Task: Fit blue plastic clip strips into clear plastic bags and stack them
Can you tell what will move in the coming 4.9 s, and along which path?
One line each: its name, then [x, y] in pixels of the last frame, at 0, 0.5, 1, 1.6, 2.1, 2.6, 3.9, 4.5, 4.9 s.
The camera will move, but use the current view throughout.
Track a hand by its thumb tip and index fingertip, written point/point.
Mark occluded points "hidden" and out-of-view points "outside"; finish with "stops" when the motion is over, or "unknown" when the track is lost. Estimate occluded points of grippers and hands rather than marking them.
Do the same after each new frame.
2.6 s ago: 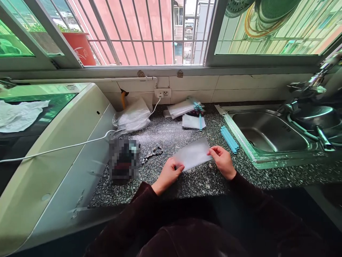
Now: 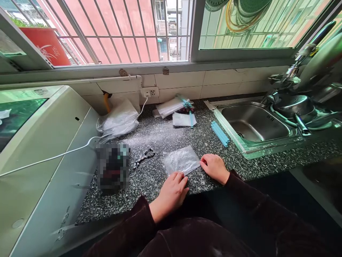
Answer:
clear plastic bag: [181, 161] [181, 168] [181, 169] [176, 164] [177, 163] [176, 162] [167, 161] stops
blue plastic clip strip: hidden hidden hidden hidden hidden [218, 131] [178, 137] [171, 145] [172, 146]
left hand: [186, 188]/[189, 182] [179, 156]/[174, 154] [178, 157]/[175, 160] [173, 149]/[172, 151] [175, 151]/[176, 152] [174, 150]/[175, 153] [166, 149]/[167, 149] [165, 149]/[166, 148] [161, 142]/[164, 149]
right hand: [201, 161]/[202, 164] [195, 154]/[197, 155] [192, 153]/[196, 155] [188, 147]/[188, 146] [182, 146]/[184, 148] [218, 138]/[220, 139] [185, 141]/[187, 142] [182, 146]/[182, 146] [181, 147]/[181, 147]

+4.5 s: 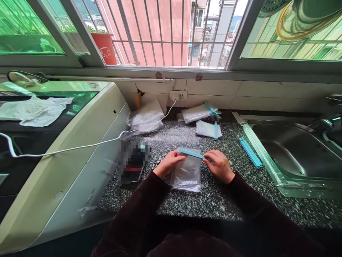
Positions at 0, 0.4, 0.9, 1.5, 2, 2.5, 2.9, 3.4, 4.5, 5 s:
clear plastic bag: [187, 172] [186, 174] [189, 179] [190, 179] [191, 178] [190, 177] [190, 177] [189, 176] [187, 170] [185, 168]
blue plastic clip strip: [192, 153] [193, 155] [193, 157] [193, 157] [193, 157] [193, 157] [194, 157] [200, 156] [212, 155] [212, 153]
left hand: [187, 158]/[186, 156] [184, 149]/[184, 157] [187, 151]/[188, 159] [186, 151]/[189, 158] [185, 151]/[186, 159] [185, 150]/[185, 159] [185, 150]/[185, 158] [184, 150]/[185, 157] [178, 145]/[179, 153] [175, 143]/[178, 151]
right hand: [204, 158]/[203, 158] [203, 159]/[201, 158] [197, 162]/[196, 160] [198, 161]/[199, 160] [199, 161]/[199, 160] [199, 160]/[199, 158] [202, 159]/[201, 158] [207, 157]/[206, 155] [224, 151]/[223, 152] [230, 150]/[228, 148]

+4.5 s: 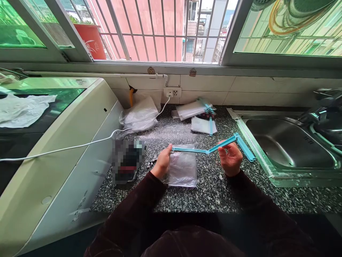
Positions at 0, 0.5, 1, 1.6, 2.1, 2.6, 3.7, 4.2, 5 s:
blue plastic clip strip: [207, 151] [207, 149] [205, 146] [205, 148] [206, 151] [216, 143] [205, 153] [205, 154] [202, 153]
left hand: [173, 143]/[175, 151] [170, 141]/[173, 148] [168, 140]/[171, 146] [168, 142]/[171, 146] [170, 141]/[173, 148] [184, 153]/[182, 152] [187, 157]/[186, 154] [187, 157]/[188, 153] [182, 151]/[181, 153]
right hand: [219, 147]/[218, 147] [224, 146]/[222, 143] [226, 144]/[223, 144] [211, 149]/[212, 145] [204, 152]/[204, 152] [214, 145]/[214, 145] [204, 155]/[203, 154] stops

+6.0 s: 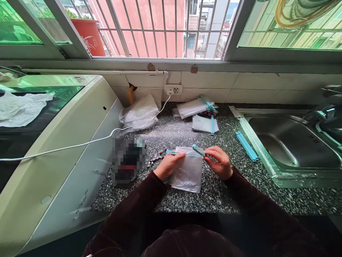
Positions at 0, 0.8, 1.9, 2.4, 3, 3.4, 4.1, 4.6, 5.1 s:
clear plastic bag: [187, 171] [188, 172] [188, 172] [186, 173] [185, 176] [187, 176] [186, 178] [184, 180] [184, 180]
blue plastic clip strip: [194, 152] [189, 152] [189, 152] [187, 154] [189, 158] [191, 159] [189, 157] stops
left hand: [187, 153]/[186, 154] [189, 156]/[190, 154] [188, 157]/[190, 153] [188, 156]/[186, 157] [190, 158]/[187, 158] [189, 155]/[188, 157] [189, 162]/[188, 158] [187, 164]/[186, 161] [186, 155]/[184, 160]
right hand: [204, 157]/[202, 154] [199, 158]/[198, 156] [198, 158]/[198, 157] [197, 161]/[198, 158] [196, 156]/[197, 159] [199, 155]/[200, 155] [195, 163]/[197, 163] [195, 163]/[195, 162] [195, 162]/[195, 162]

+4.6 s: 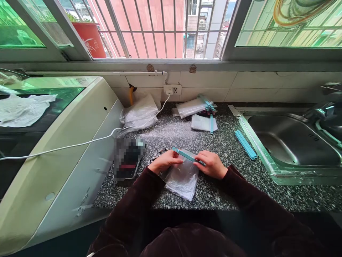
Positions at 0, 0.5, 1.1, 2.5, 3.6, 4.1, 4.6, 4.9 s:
clear plastic bag: [183, 178] [183, 178] [186, 175] [193, 164] [186, 160] [184, 162] [199, 129] [203, 125]
blue plastic clip strip: [188, 156] [187, 156] [190, 156] [197, 147] [187, 145] [187, 146] [209, 123] [212, 120]
left hand: [186, 163]/[186, 160] [185, 154]/[183, 159] [186, 153]/[183, 157] [189, 161]/[184, 164] [180, 147]/[179, 147] [182, 148]/[181, 150] [193, 135]/[186, 122] [200, 135]/[196, 122]
right hand: [194, 162]/[194, 160] [194, 161]/[194, 160] [195, 158]/[195, 154] [202, 152]/[204, 155] [199, 152]/[201, 150] [200, 151]/[199, 149] [214, 134]/[215, 136] [216, 130]/[217, 133]

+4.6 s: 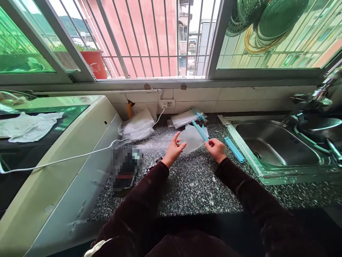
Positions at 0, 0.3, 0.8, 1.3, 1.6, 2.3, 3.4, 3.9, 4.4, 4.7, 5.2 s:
clear plastic bag: hidden hidden hidden hidden [138, 121] [142, 122] [174, 125] [198, 170] [195, 186] [191, 184] [193, 162]
left hand: [186, 143]/[180, 132] [193, 143]/[189, 131] [191, 141]/[193, 139] [182, 139]/[183, 135] [149, 127]/[148, 126] [140, 129]/[140, 128] [167, 129]/[167, 132] [188, 155]/[181, 159] [192, 170]/[182, 173] [190, 166]/[187, 169] [177, 155]/[172, 160]
right hand: [206, 141]/[207, 143] [207, 138]/[209, 140] [205, 138]/[208, 140] [198, 141]/[202, 145] [171, 138]/[172, 141] [152, 120]/[153, 119] [182, 109]/[181, 109] [204, 142]/[203, 139] [198, 156]/[201, 157] [193, 158]/[195, 155] [211, 150]/[213, 150]

